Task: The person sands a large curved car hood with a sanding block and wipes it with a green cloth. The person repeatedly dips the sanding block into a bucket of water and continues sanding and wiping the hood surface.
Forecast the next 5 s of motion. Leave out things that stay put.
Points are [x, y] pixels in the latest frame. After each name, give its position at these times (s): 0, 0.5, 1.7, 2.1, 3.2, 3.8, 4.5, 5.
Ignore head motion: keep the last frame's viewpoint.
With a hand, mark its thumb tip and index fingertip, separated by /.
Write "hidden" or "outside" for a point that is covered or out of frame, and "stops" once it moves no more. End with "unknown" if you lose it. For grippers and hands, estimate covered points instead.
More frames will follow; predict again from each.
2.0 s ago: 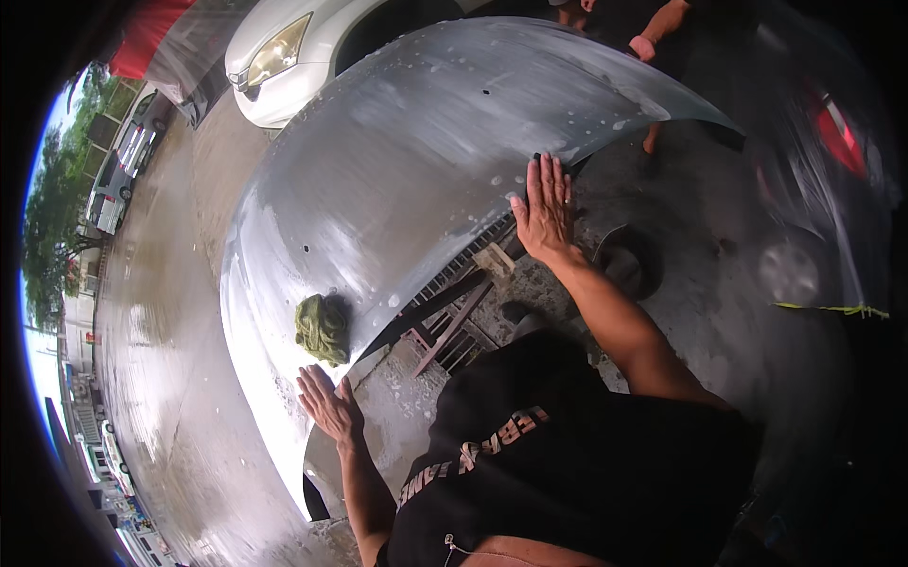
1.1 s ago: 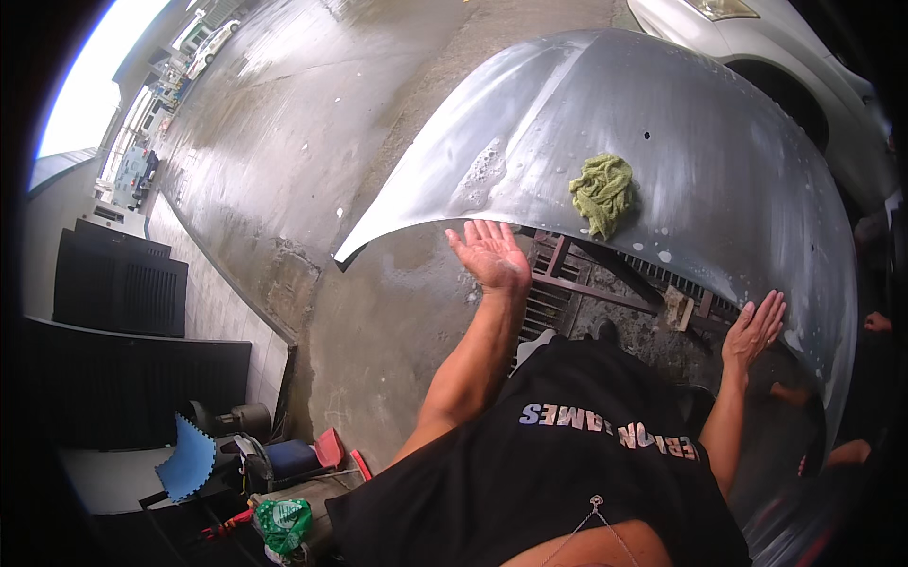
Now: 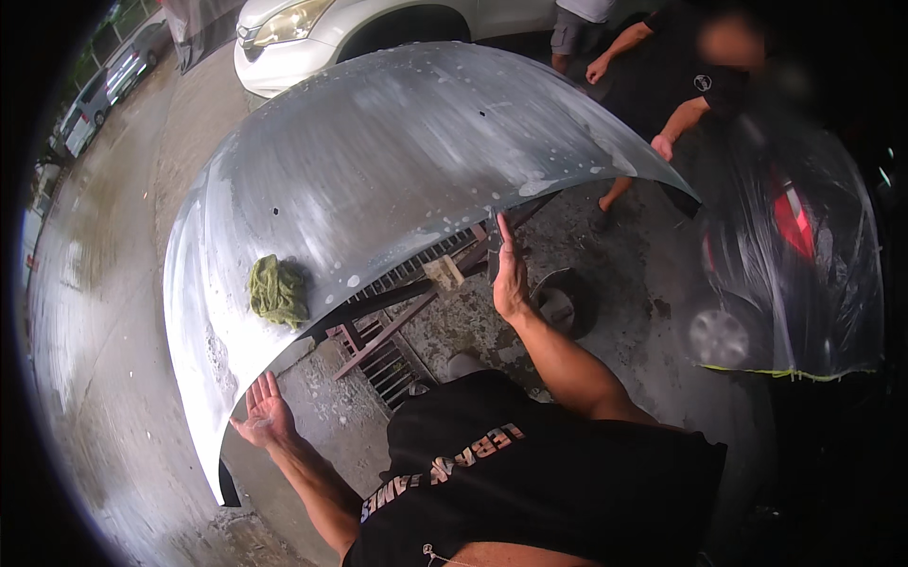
black sanding block: [494, 244] [568, 202] [301, 351] [273, 392] [258, 402] [318, 347] [241, 436] [237, 477]
left hand: [226, 417]/[249, 385] [203, 451]/[220, 422] [222, 423]/[237, 412] [227, 422]/[240, 411] [230, 419]/[240, 408] [226, 426]/[236, 419] [226, 494]/[231, 482] [229, 491]/[236, 492]
right hand: [515, 241]/[510, 212] [590, 195]/[572, 182] [308, 331]/[294, 321] [278, 371]/[264, 363] [262, 392]/[248, 384] [324, 336]/[309, 317] [242, 422]/[231, 424] [231, 456]/[222, 464]

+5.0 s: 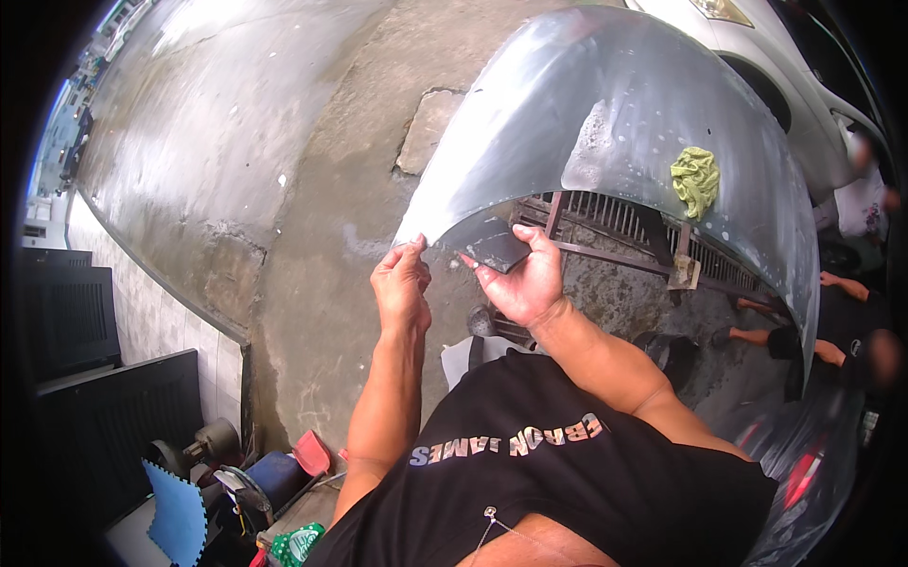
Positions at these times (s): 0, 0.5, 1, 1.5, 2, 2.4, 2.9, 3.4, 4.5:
black sanding block: [491, 244] [492, 260] [486, 245] [492, 240] [473, 247] [511, 253] [506, 233] [513, 228] [616, 216]
left hand: [415, 237]/[418, 246] [415, 232]/[414, 237] [415, 233]/[413, 236] [414, 233]/[411, 240] [409, 232]/[413, 229] [407, 235]/[410, 233] [408, 235]/[407, 237] [404, 233]/[408, 235] [537, 177]/[559, 184]
right hand: [519, 221]/[490, 215] [521, 246]/[493, 229] [506, 230]/[477, 215] [516, 220]/[494, 209] [498, 236]/[475, 218] [541, 246]/[509, 220] [534, 214]/[511, 202] [542, 219]/[524, 201] [638, 217]/[627, 196]

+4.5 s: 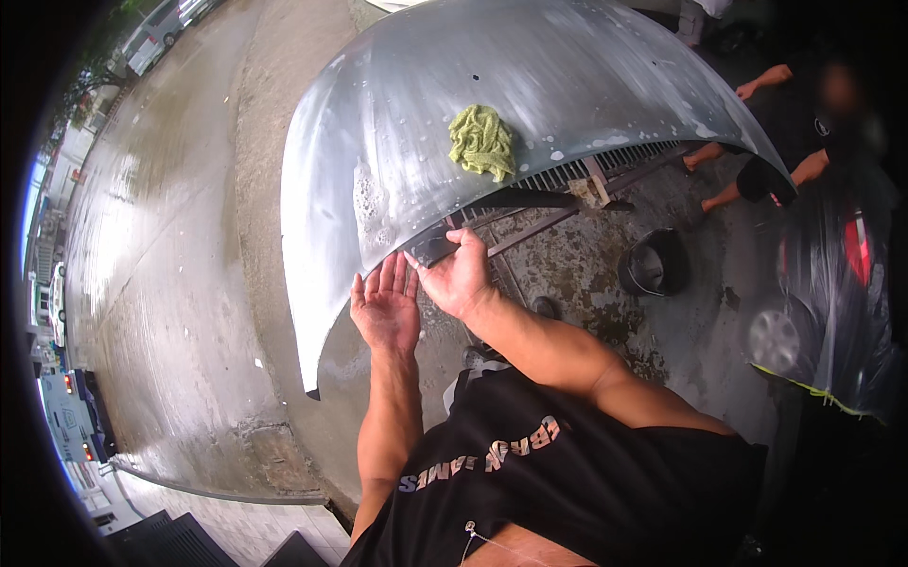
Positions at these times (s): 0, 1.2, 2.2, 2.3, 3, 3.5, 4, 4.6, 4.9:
green cloth: [481, 142] [481, 142] [481, 142] [481, 142] [485, 144] [670, 191] [664, 264] [649, 258] [650, 260]
black sanding block: [433, 247] [704, 154] [628, 194] [632, 199] [692, 229] [740, 277] [676, 305] [651, 297] [658, 302]
left hand: [354, 275]/[383, 256] [488, 179]/[501, 185] [416, 243]/[424, 234] [435, 252]/[446, 243] [502, 154]/[484, 123] [672, 173]/[669, 170] [668, 249]/[667, 251] [652, 261]/[651, 255] [626, 264]/[633, 255]
right hand: [451, 229]/[430, 221] [720, 156]/[710, 144] [655, 194]/[626, 175] [659, 199]/[628, 175] [716, 241]/[697, 212] [750, 282]/[742, 270] [683, 309]/[679, 304] [653, 294]/[651, 296] [660, 302]/[656, 305]

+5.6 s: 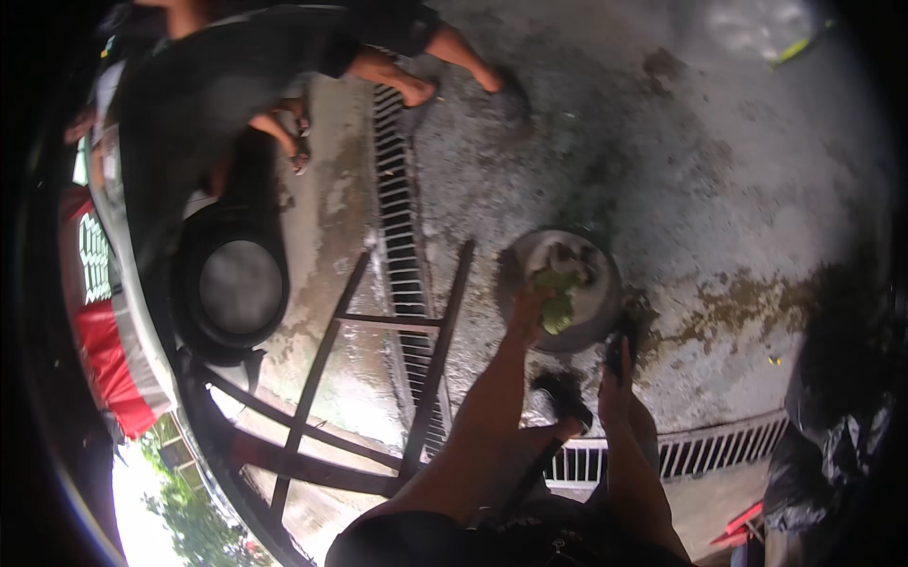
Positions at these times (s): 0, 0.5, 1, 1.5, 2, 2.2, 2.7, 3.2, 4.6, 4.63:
green cloth: [553, 299] [487, 462] [274, 528] outside [248, 542] [283, 554] outside stops
black sanding block: [620, 352] [516, 429] [376, 498] [262, 529] hidden hidden hidden [233, 499] [295, 564] [298, 566]
left hand: [552, 292]/[545, 279] [435, 501]/[469, 419] [238, 558]/[241, 520] outside [236, 557]/[234, 540] [274, 566]/[275, 564] outside outside stops
right hand: [605, 369]/[625, 337] [559, 356]/[527, 317] outside/[217, 521] [288, 541]/[252, 525] [292, 554]/[273, 535] [282, 533]/[255, 508] [247, 510]/[227, 484] [262, 523]/[239, 499] outside/[296, 561] outside/[297, 562]

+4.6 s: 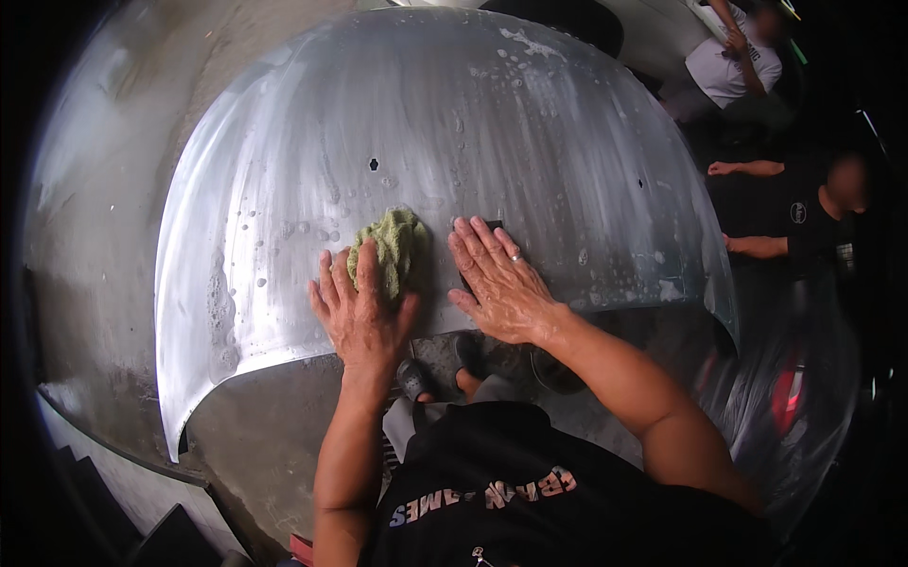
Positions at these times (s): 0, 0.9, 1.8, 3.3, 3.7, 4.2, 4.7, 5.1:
green cloth: [387, 252] [339, 248] [331, 253] [332, 254] [328, 252] [329, 246] [315, 260] [312, 259]
black sanding block: [482, 235] [453, 80] [497, 150] [554, 179] [543, 111] [572, 141] [599, 173] [619, 198]
left hand: [406, 294]/[366, 239] [353, 284]/[302, 242] [351, 285]/[296, 251] [344, 286]/[295, 251] [344, 277]/[287, 251] [344, 271]/[286, 246] [323, 290]/[278, 255] [324, 280]/[275, 256]
right hand: [450, 272]/[456, 212] [409, 113]/[426, 79] [467, 181]/[473, 135] [529, 220]/[531, 169] [512, 124]/[524, 94] [538, 93]/[551, 74] unknown

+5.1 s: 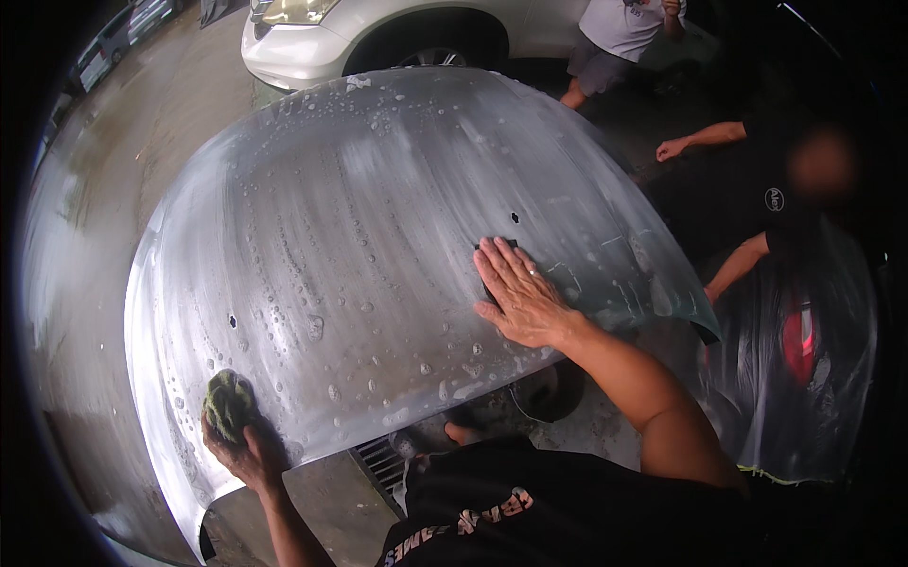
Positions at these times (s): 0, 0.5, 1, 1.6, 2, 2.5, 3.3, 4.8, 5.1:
green cloth: [228, 407] [227, 404] [226, 397] [225, 390] [234, 384] [267, 385] [215, 406] stops
black sanding block: [499, 255] [511, 152] [517, 184] [526, 231] [483, 252] [410, 310] [386, 383] [380, 373] [390, 378]
left hand: [241, 423]/[203, 410] [240, 421]/[202, 409] [239, 416]/[202, 401] [247, 402]/[212, 384] [246, 399]/[217, 383] [283, 388]/[261, 381] [227, 404]/[203, 395] [239, 420]/[203, 403] [238, 421]/[202, 403]
right hand: [472, 293]/[476, 238] [488, 167]/[499, 139] [507, 131]/[518, 113] [514, 281]/[512, 231] [462, 308]/[460, 253] [392, 349]/[389, 294] [380, 420]/[365, 373] [376, 405]/[361, 360] [382, 407]/[369, 361]

